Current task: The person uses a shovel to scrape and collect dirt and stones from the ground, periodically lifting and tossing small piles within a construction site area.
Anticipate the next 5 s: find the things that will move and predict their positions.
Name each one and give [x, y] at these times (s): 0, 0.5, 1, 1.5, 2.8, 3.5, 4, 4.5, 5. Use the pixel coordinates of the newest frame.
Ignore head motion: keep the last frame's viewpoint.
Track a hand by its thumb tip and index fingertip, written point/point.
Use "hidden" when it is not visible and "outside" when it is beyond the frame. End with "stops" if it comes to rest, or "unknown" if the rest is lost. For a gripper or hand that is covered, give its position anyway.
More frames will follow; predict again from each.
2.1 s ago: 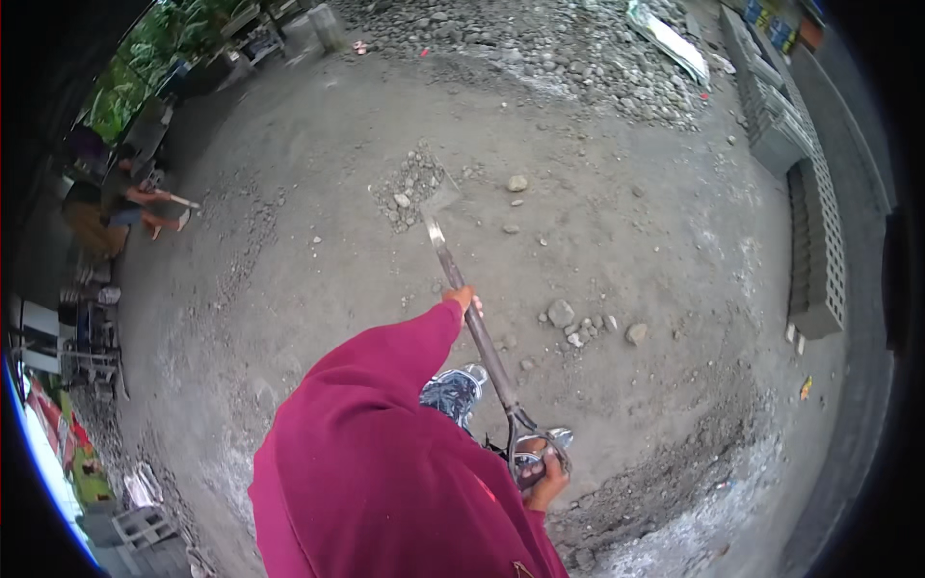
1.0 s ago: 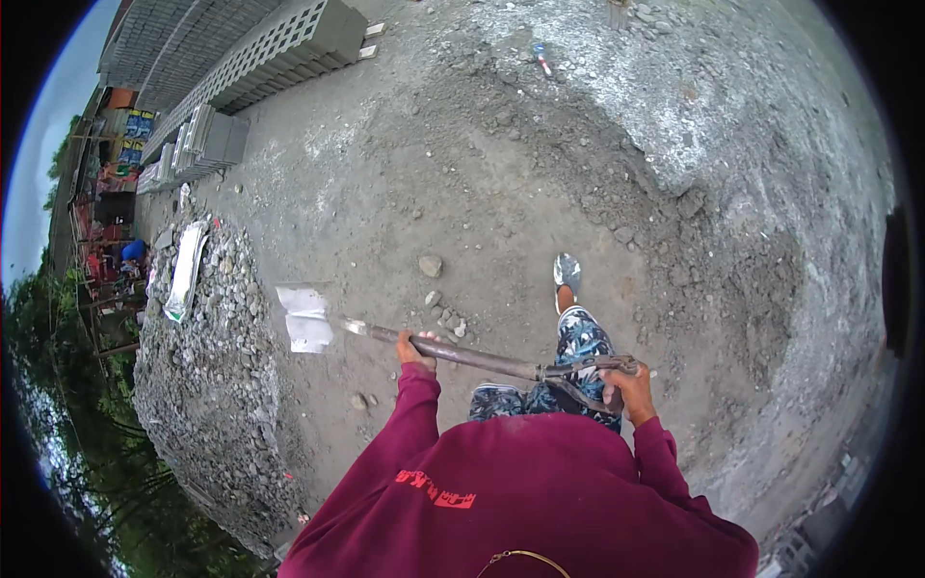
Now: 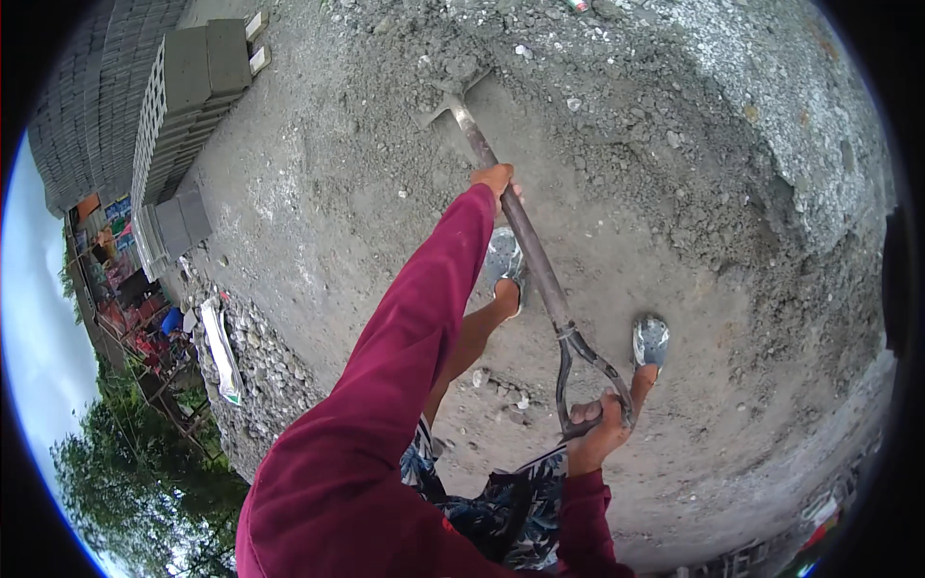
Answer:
metal shovel with D-handle: [516, 217] [564, 270] [685, 478] [550, 558] outside hidden hidden hidden hidden
left hand: [511, 170]/[510, 174] [546, 212]/[544, 219] [693, 438]/[692, 433] [534, 542]/[540, 536] [624, 562]/[626, 556] [652, 563]/[653, 559] [697, 577]/[698, 569] outside [777, 548]/[777, 539]
right hand: [618, 385]/[619, 389] [686, 423]/[684, 418] unknown

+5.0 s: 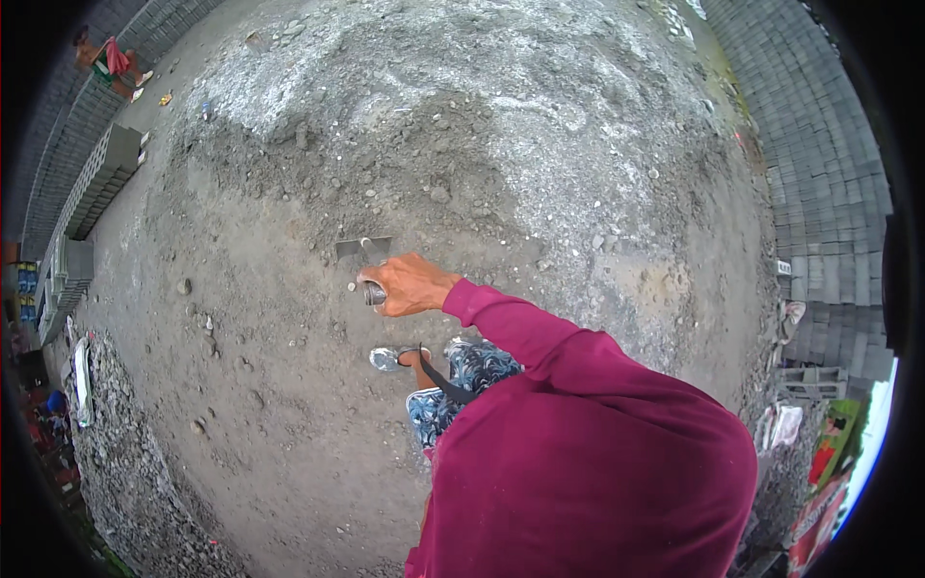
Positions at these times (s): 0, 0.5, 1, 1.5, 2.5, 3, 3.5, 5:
metal shovel with D-handle: [370, 269] [403, 263] [411, 285] [368, 284] [355, 291] [352, 288] [354, 296] [335, 282]
left hand: [446, 379]/[434, 366] [461, 362]/[444, 347] [473, 460]/[455, 441] [500, 490]/[476, 471] [521, 483]/[485, 456] [518, 482]/[482, 456] [524, 482]/[486, 462] [297, 408]/[307, 374]
right hand: [391, 299]/[377, 280] [420, 296]/[404, 269] [454, 326]/[428, 301] [406, 293]/[386, 268] [360, 259]/[346, 240] [344, 251]/[334, 232] [344, 256]/[336, 238] [350, 334]/[348, 299]

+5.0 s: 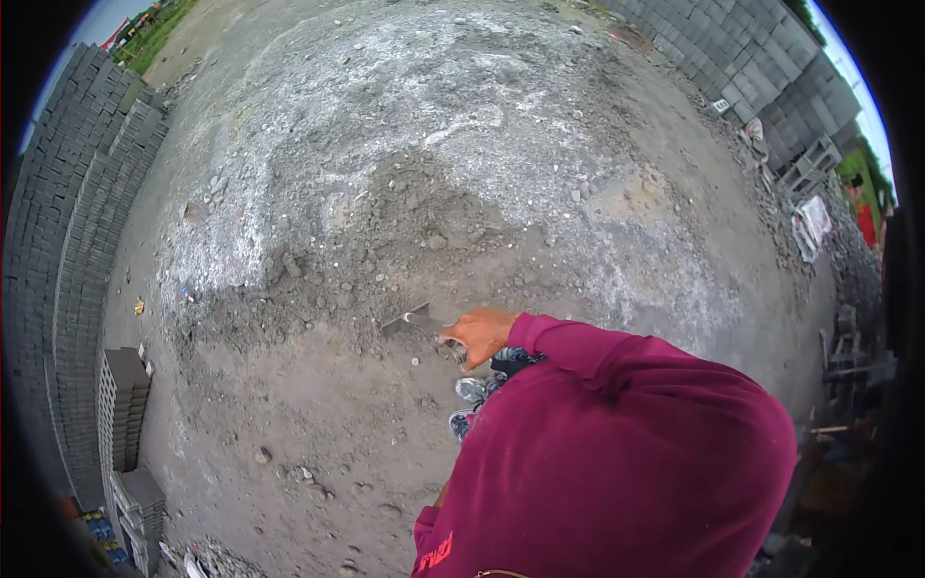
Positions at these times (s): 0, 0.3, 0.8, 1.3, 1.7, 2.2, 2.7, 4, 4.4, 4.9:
metal shovel with D-handle: [431, 334] [421, 310] [428, 284] [445, 314] [460, 359] [523, 367] [539, 262] [524, 201] [532, 232] [532, 213]
left hand: [457, 464]/[445, 433] [445, 459]/[437, 427] [433, 439]/[426, 408] [423, 450]/[431, 417] [416, 463]/[417, 432] [508, 345]/[517, 352] [540, 277]/[541, 283] [532, 232]/[532, 235] [544, 249]/[548, 254] [535, 231]/[537, 234]
right hand: [470, 363]/[449, 340] [427, 347]/[415, 329] [427, 322]/[418, 307] [462, 347]/[459, 329] [470, 422]/[466, 388] [611, 439]/[614, 415] [604, 309]/[601, 315] [591, 230]/[586, 225] [603, 254]/[597, 246] [593, 229]/[589, 223]

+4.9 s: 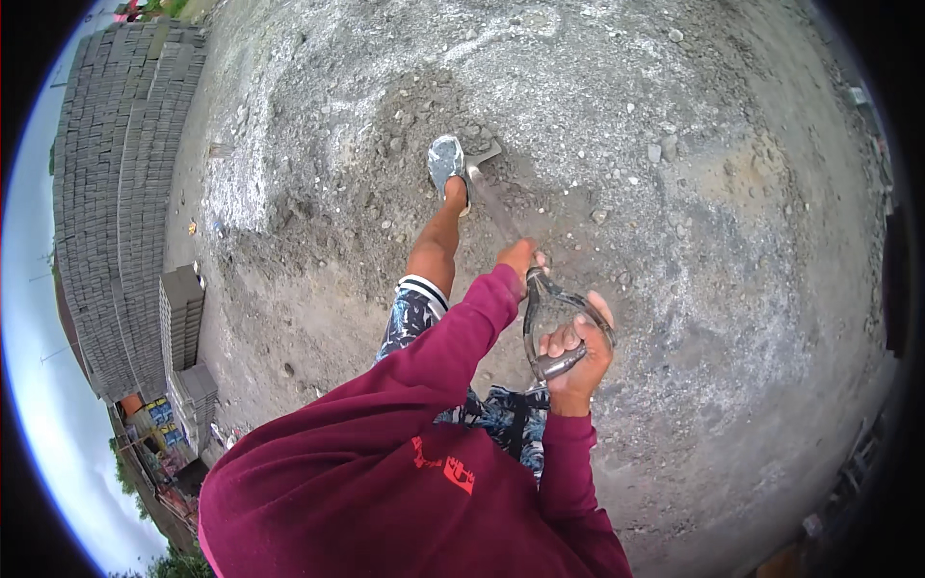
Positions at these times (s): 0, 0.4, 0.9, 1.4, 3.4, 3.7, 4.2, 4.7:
metal shovel with D-handle: [509, 231] [499, 218] [485, 211] [492, 218] [511, 575] [489, 508] [501, 336] [468, 262]
left hand: [529, 243]/[531, 246] [527, 230]/[528, 233] [510, 230]/[510, 235] [492, 184]/[490, 193] [524, 554]/[525, 547] [490, 458]/[497, 453] [523, 308]/[529, 313] [513, 269]/[519, 275]
right hand: [582, 320]/[588, 294] [566, 302]/[575, 281] [541, 301]/[551, 284] [560, 333]/[558, 334] outside outside/[538, 561] [606, 438]/[605, 447] [554, 340]/[553, 349]

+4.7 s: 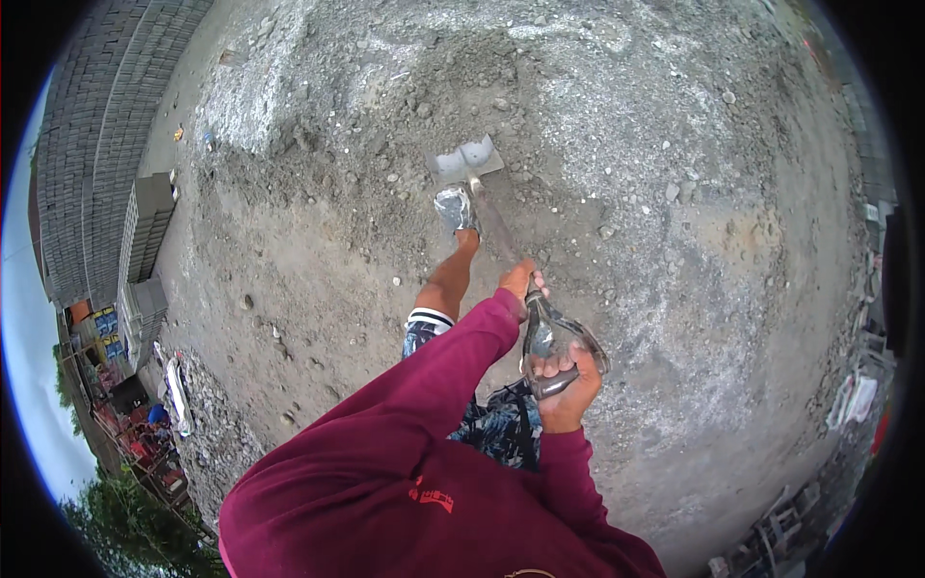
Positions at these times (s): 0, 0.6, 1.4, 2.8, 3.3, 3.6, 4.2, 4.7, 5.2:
metal shovel with D-handle: [504, 246] [500, 232] [485, 211] [492, 427] outside [433, 550] [504, 454] [567, 339] [583, 288]
left hand: [535, 262]/[538, 270] [516, 244]/[515, 252] [493, 190]/[491, 195] [496, 414]/[502, 413] outside/[417, 577] [441, 533]/[442, 529] [523, 413]/[524, 413] [575, 338]/[574, 345] [588, 307]/[587, 314]
right hand: [581, 345]/[578, 352] [543, 327]/[557, 303] [531, 310]/[530, 312] [650, 466]/[650, 467] outside [402, 566]/[402, 558] [545, 567]/[562, 544] [600, 449]/[611, 427] [638, 398]/[650, 370]

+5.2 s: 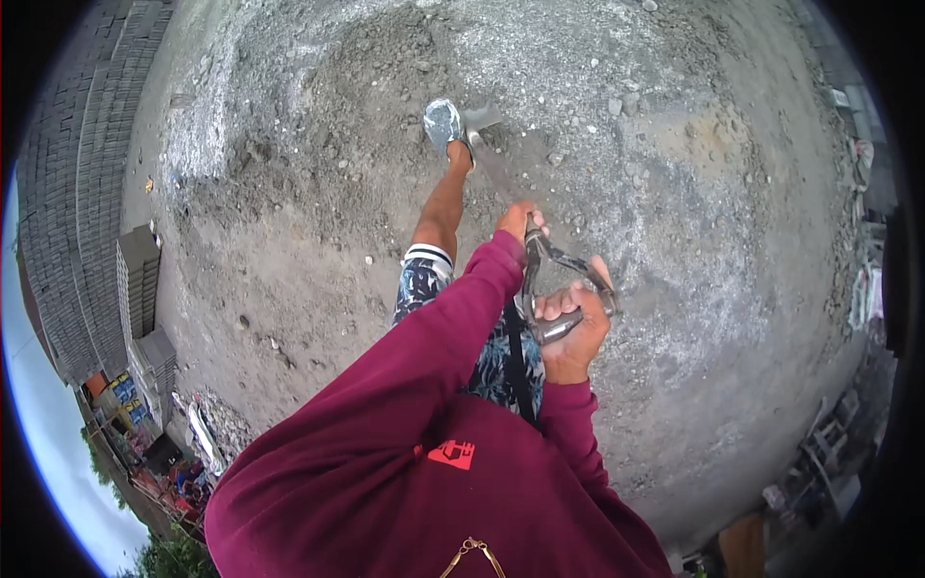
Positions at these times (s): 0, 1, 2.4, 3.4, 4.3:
metal shovel with D-handle: [506, 191] [499, 173] [478, 175] [481, 158] [429, 137]
left hand: [530, 219]/[531, 226] [528, 186]/[530, 192] [494, 189]/[490, 191] [501, 173]/[503, 182] [434, 130]/[431, 135]
right hand: [589, 280]/[600, 253] [586, 266]/[591, 241] [525, 269]/[534, 251] [543, 250]/[549, 228] [490, 235]/[489, 235]

